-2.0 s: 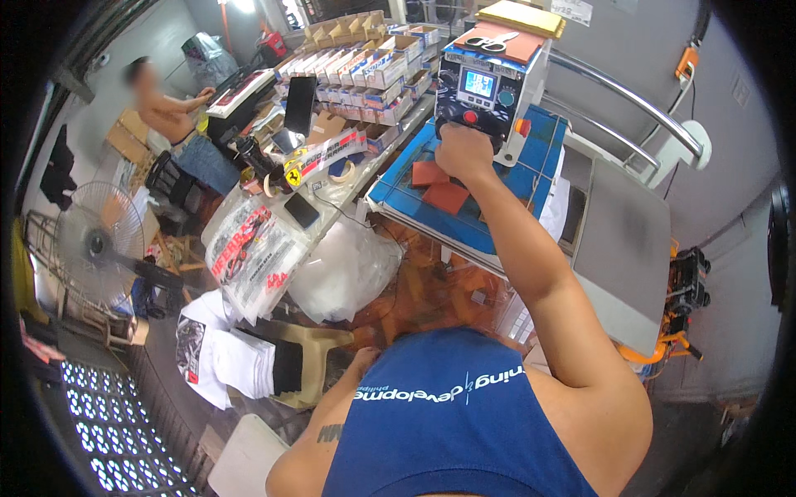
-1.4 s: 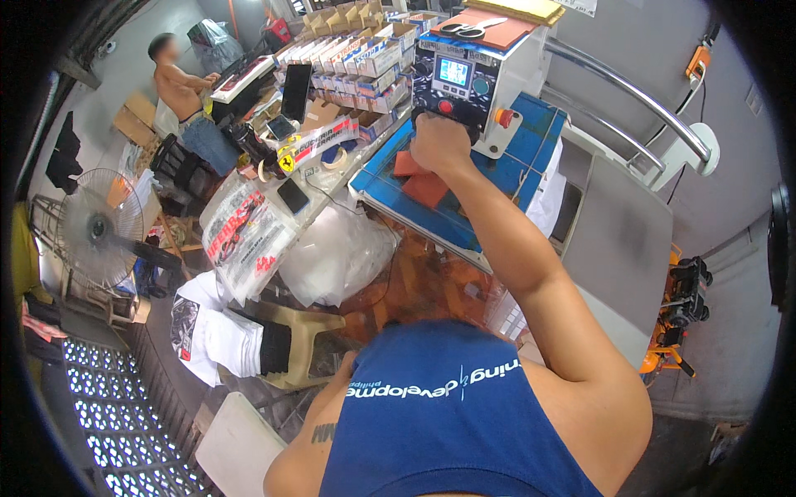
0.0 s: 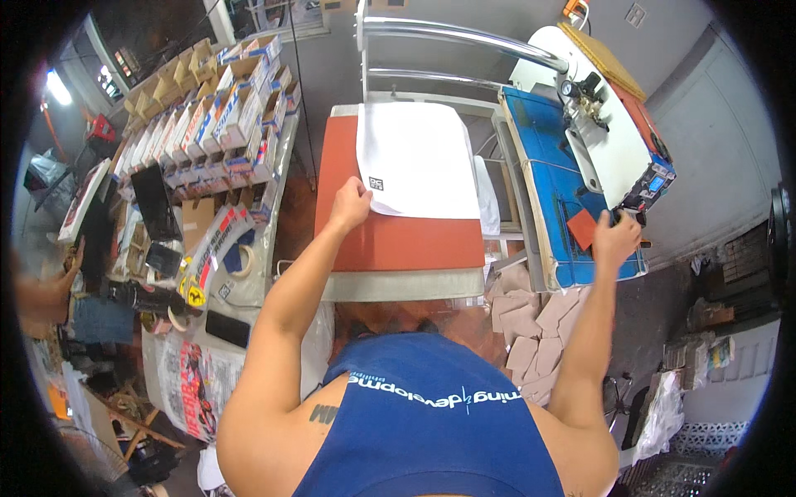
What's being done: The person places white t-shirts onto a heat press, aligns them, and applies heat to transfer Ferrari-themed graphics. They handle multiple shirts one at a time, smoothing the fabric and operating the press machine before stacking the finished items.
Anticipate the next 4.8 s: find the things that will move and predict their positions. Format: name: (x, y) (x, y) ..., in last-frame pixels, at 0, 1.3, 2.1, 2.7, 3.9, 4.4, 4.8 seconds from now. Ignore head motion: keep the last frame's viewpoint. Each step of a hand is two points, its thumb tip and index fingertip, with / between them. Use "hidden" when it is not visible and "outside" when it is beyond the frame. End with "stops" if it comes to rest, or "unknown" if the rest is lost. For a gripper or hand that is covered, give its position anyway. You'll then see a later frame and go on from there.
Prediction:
white Scuderia Ferrari t-shirt: (418, 159) (401, 215) (401, 215) (401, 215) (401, 215) (405, 212) (492, 287)
clear logo backing film: hidden (413, 177) (415, 178) (461, 176) hidden hidden hidden
left hand: (369, 192)/(360, 190) (361, 243)/(361, 228) (346, 198)/(349, 183) (348, 203)/(354, 188) (295, 323)/(298, 329) (346, 147)/(346, 149) (507, 269)/(532, 240)
right hand: (592, 209)/(608, 209) (364, 199)/(359, 191) (357, 196)/(358, 177) (492, 142)/(491, 141) (384, 253)/(378, 244) (446, 282)/(443, 282) (512, 320)/(490, 304)

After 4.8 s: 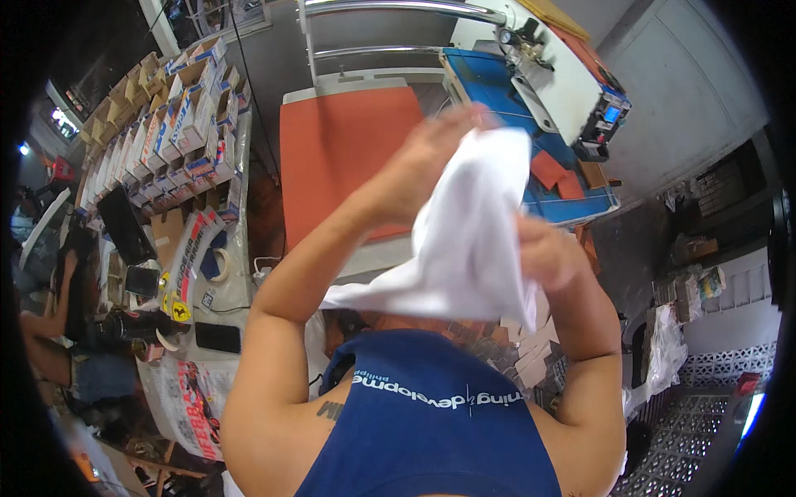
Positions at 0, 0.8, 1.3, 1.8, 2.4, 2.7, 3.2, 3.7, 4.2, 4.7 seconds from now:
white Scuderia Ferrari t-shirt: (470, 236) (436, 268) (427, 249) (436, 255) (384, 277) (383, 285) (353, 154) (363, 186) stops
left hand: (481, 206)/(500, 173) (427, 275)/(431, 237) (368, 268)/(364, 258) (354, 260)/(351, 257) (261, 290)/(264, 288) (250, 286)/(256, 281) (235, 71)/(228, 76) (260, 99)/(260, 102) (323, 107)/(319, 106) (287, 218)/(278, 214)
right hand: (497, 252)/(472, 242) (527, 238)/(530, 238) (533, 231)/(536, 235) (542, 233)/(542, 228) (512, 251)/(504, 244) (511, 250)/(503, 245) (466, 49)/(471, 51) (428, 75)/(429, 76) (370, 101)/(378, 95) (441, 188)/(453, 183)

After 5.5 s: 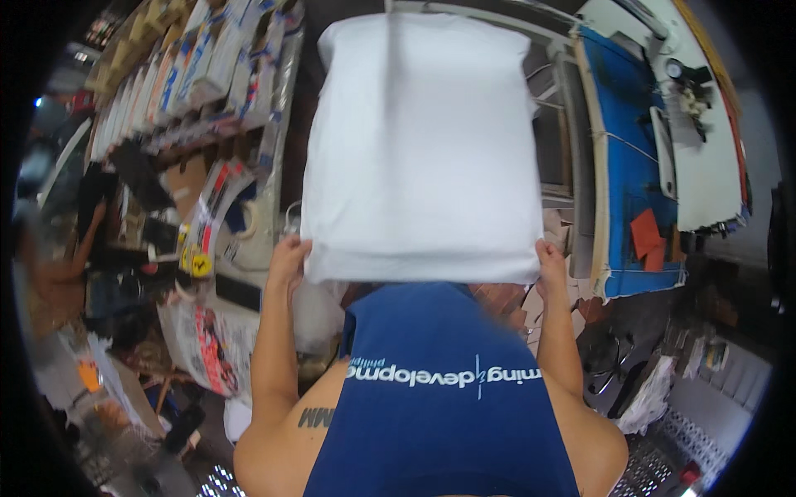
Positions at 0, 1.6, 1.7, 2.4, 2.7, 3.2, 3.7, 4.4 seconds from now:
white Scuderia Ferrari t-shirt: (423, 149) (430, 198) (431, 198) (420, 185) (427, 170) (426, 142) stops
left hand: (309, 239)/(310, 239) (388, 302)/(386, 296) (373, 313)/(369, 307) (299, 229)/(307, 226) (333, 237)/(341, 235) (315, 97)/(342, 102) (323, 81)/(313, 80) (324, 51)/(322, 64)
right hand: (541, 240)/(534, 243) (541, 245)/(533, 245) (543, 245)/(534, 245) (554, 244)/(548, 245) (522, 247)/(516, 244) (535, 103)/(507, 105) (540, 83)/(559, 81) (532, 76)/(530, 82)

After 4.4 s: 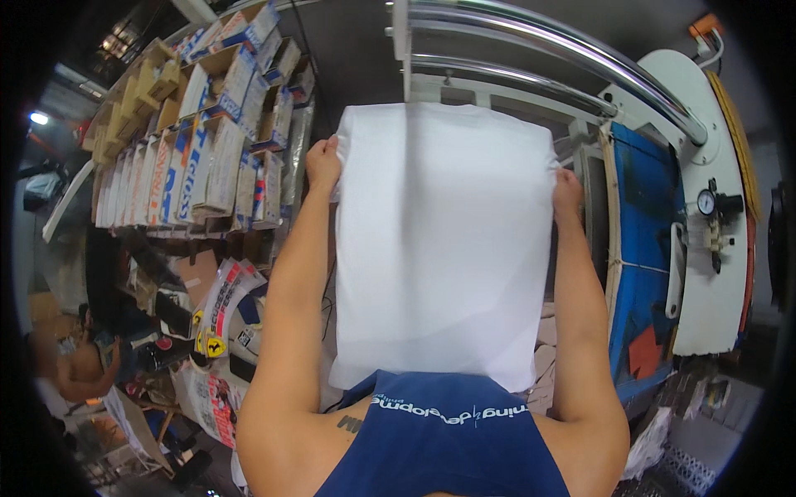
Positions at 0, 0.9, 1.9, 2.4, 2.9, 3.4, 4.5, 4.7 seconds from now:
left hand: (335, 137)/(334, 149) (340, 129)/(339, 129) (347, 149)/(353, 155) (333, 147)/(344, 148) (345, 149)/(349, 154) (379, 137)/(381, 123) (345, 322)/(339, 309) (346, 320)/(341, 313)
right hand: (552, 167)/(549, 172) (537, 148)/(543, 148) (540, 170)/(539, 172) (545, 169)/(544, 172) (545, 171)/(544, 172) (528, 163)/(534, 151) (527, 323)/(535, 322) (528, 321)/(536, 324)

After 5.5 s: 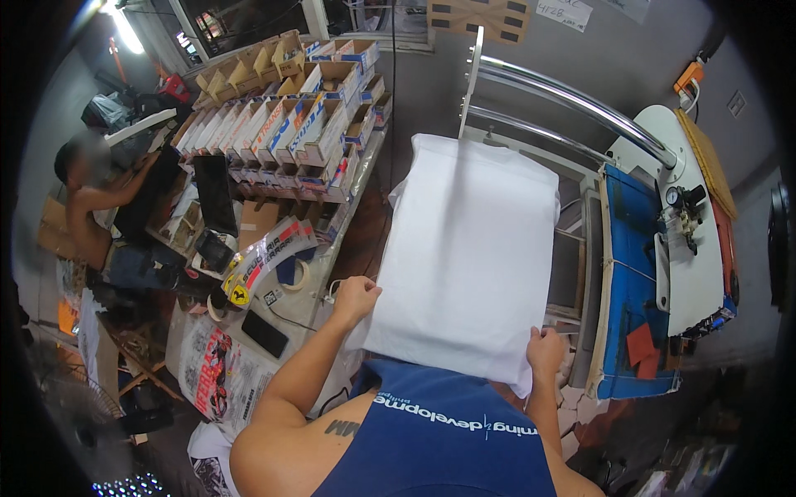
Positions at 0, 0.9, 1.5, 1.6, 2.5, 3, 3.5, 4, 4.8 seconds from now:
white Scuderia Ferrari t-shirt: (466, 255) (467, 255) (465, 254) (467, 255) (464, 255) (461, 256) (464, 263) (459, 285) (457, 286)
left hand: (380, 291)/(373, 289) (379, 291)/(373, 291) (380, 292)/(374, 291) (381, 291)/(373, 291) (375, 283)/(367, 273) (316, 220)/(305, 199) (361, 286)/(367, 293) (348, 299)/(352, 298) (347, 306)/(349, 307)
right hand: (535, 329)/(542, 336) (534, 329)/(540, 338) (534, 330)/(540, 338) (534, 330)/(540, 338) (525, 329)/(537, 335) (525, 328)/(536, 333) (544, 340)/(536, 340) (554, 351)/(547, 349) (544, 353)/(537, 352)

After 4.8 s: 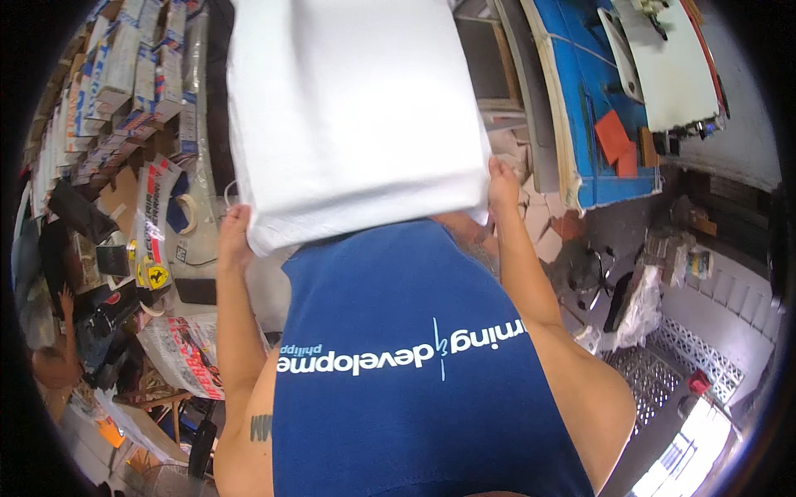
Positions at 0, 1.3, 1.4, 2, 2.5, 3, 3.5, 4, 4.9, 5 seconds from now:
white Scuderia Ferrari t-shirt: (358, 118) (374, 74) stops
Ferrari SF25 car transfer sheet: (184, 354) (184, 354) (184, 354) (216, 361) (216, 357) (179, 414) (280, 161) (324, 151) (309, 139) (311, 136)
left hand: (248, 208)/(252, 207) (155, 360)/(131, 365) (144, 412)/(118, 422) (236, 316)/(221, 328) (231, 319)/(220, 325) (184, 379)/(178, 375) (357, 142)/(350, 131) (267, 133)/(250, 131) (226, 156)/(216, 142) (228, 150)/(222, 139)
right hand: (492, 159)/(484, 160) outside outside (312, 15)/outside (79, 364)/(52, 365) (178, 125)/(139, 117) unknown

